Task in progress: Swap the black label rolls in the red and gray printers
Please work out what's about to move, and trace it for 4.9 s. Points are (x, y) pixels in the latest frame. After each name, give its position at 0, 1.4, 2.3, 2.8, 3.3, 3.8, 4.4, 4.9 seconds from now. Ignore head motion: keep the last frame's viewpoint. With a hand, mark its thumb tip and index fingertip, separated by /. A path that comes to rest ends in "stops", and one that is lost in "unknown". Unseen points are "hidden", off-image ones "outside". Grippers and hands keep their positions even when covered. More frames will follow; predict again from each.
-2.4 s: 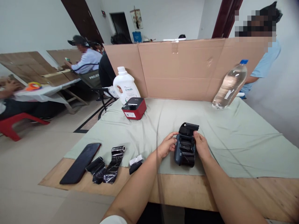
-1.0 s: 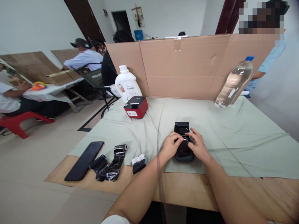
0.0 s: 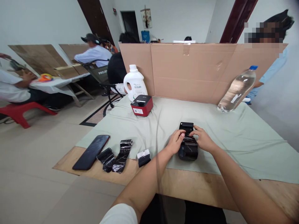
black label roll with white core: (189, 141) (126, 151) stops
black marbled label roll: (124, 151) hidden (184, 162) (190, 148) (187, 152) (188, 152) hidden hidden
left hand: (184, 134)/(186, 132) (125, 144)/(132, 137) (186, 154)/(188, 146) (188, 140)/(190, 138) (181, 129)/(182, 126) (182, 140)/(181, 132) (185, 144)/(183, 133) (186, 146)/(184, 134)
right hand: (193, 140)/(189, 138) (179, 169)/(176, 168) (185, 166)/(183, 164) (191, 160)/(200, 151) (198, 160)/(192, 157) (201, 142)/(199, 140) (192, 142)/(192, 135) (191, 144)/(191, 135)

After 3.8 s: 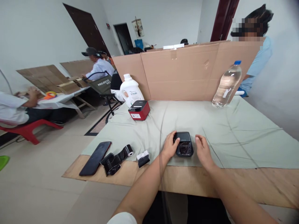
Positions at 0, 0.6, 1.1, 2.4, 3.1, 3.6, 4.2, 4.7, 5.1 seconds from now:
gray label printer: (184, 144) (184, 145) (183, 146) hidden (224, 118) stops
red and black label printer: (139, 111) (139, 111) (139, 111) (139, 111) (139, 111) (141, 110) (145, 110) (181, 130) (181, 137)
left hand: (178, 138)/(177, 131) (180, 141)/(179, 132) (180, 143)/(179, 132) (181, 139)/(179, 138) (158, 114)/(157, 111) (144, 113)/(135, 107) (149, 109)/(141, 106) (188, 135)/(178, 126) (183, 148)/(175, 141)
right hand: (196, 138)/(194, 136) (187, 139)/(188, 133) (186, 140)/(187, 132) unknown

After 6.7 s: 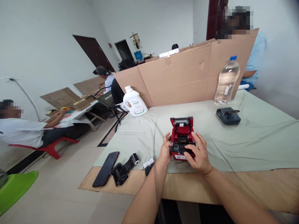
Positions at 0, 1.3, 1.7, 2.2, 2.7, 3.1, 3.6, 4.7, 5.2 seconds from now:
black label roll with white core: (132, 161) (132, 161) (132, 161) (134, 161) (153, 164) (185, 140) (184, 139) (184, 147) (184, 147)
black striped label roll: (182, 141) (184, 136) (137, 151) (130, 154) (124, 157) (120, 159) stops
left hand: (172, 145)/(170, 134) (183, 139)/(184, 132) (143, 144)/(142, 141) (130, 163)/(139, 154) (155, 164)/(162, 157) (185, 141)/(188, 138) (187, 135)/(189, 133) (175, 144)/(178, 139) (172, 146)/(173, 138)
right hand: (187, 152)/(185, 147) (200, 138)/(197, 137) (197, 138)/(195, 138) (197, 138)/(194, 138) (196, 138)/(194, 138) (197, 138)/(194, 138) (191, 150)/(189, 140) (183, 152)/(188, 140) (194, 148)/(193, 138)

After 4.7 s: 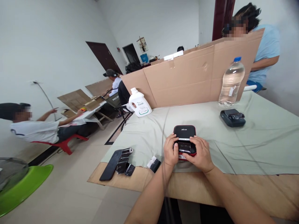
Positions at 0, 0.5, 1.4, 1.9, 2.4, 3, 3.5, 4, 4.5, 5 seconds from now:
gray label printer: (233, 118) (233, 118) (233, 118) (233, 118) (233, 118) (211, 121) (181, 136) (187, 139) (186, 140) (192, 147)
red and black label printer: (185, 142) (185, 144) (155, 121) (144, 120) (142, 122) stops
left hand: (176, 144)/(179, 139) (173, 146)/(175, 138) (147, 119)/(150, 119) (139, 121)/(137, 120) (177, 138)/(177, 136) (184, 139)/(184, 136) (182, 139)/(173, 129) (181, 139)/(179, 130) (181, 138)/(184, 135) (185, 142)/(187, 139)
right hand: (184, 152)/(189, 140) (195, 148)/(194, 138) (188, 146)/(187, 143) (187, 148)/(186, 143) (196, 142)/(196, 137) (210, 124)/(217, 118) (188, 138)/(190, 133) (190, 137)/(193, 131) (192, 140)/(192, 129) (198, 133)/(199, 139)

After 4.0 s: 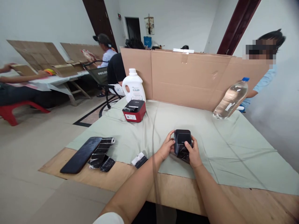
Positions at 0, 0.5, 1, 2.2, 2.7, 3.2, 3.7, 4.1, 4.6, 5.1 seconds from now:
gray label printer: (183, 142) (182, 144) (186, 152) (181, 152) stops
black marbled label roll: hidden hidden (187, 150) (182, 153) (181, 156) (123, 163) (122, 167) stops
small black and white label roll: (139, 161) (139, 161) (139, 161) (139, 161) (139, 161) (139, 161) (147, 164) (181, 156) (181, 153) (180, 153)
left hand: (176, 141)/(174, 131) (177, 140)/(179, 137) (180, 145)/(181, 142) (183, 150)/(184, 149) (188, 154)/(188, 145) (129, 157)/(130, 151) (148, 165)/(151, 158) (180, 158)/(183, 153) (181, 150)/(182, 149) (179, 150)/(178, 143)
right hand: (186, 141)/(189, 135) (188, 146)/(189, 134) (195, 138)/(193, 145) (188, 140)/(187, 147) (189, 140)/(187, 147) (189, 141)/(187, 146) (188, 141)/(187, 147) (188, 141)/(186, 147) stops

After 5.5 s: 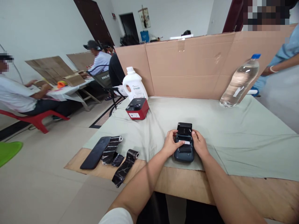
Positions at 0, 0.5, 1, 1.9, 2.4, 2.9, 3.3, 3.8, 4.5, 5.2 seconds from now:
gray label printer: (184, 146) (184, 148) (183, 149) (178, 143) (189, 135) (242, 122) (244, 123) stops
red and black label printer: (137, 109) (137, 109) (137, 109) (137, 109) (137, 109) (137, 109) (137, 109) (139, 108) (159, 117) (185, 137)
left hand: (183, 142)/(178, 132) (184, 147)/(178, 128) (184, 150)/(181, 130) (177, 137)/(175, 129) (177, 133)/(175, 131) (179, 135)/(177, 136) (185, 145)/(182, 142) (146, 111)/(136, 107) (164, 119)/(157, 113) (192, 152)/(182, 139)
right hand: (193, 131)/(190, 130) (192, 132)/(190, 135) (184, 140)/(186, 136) (184, 139)/(183, 131) (192, 130)/(194, 126) (246, 119)/(253, 118) (190, 135)/(189, 132) (183, 141)/(181, 140) (185, 140)/(183, 138) (199, 135)/(195, 128)

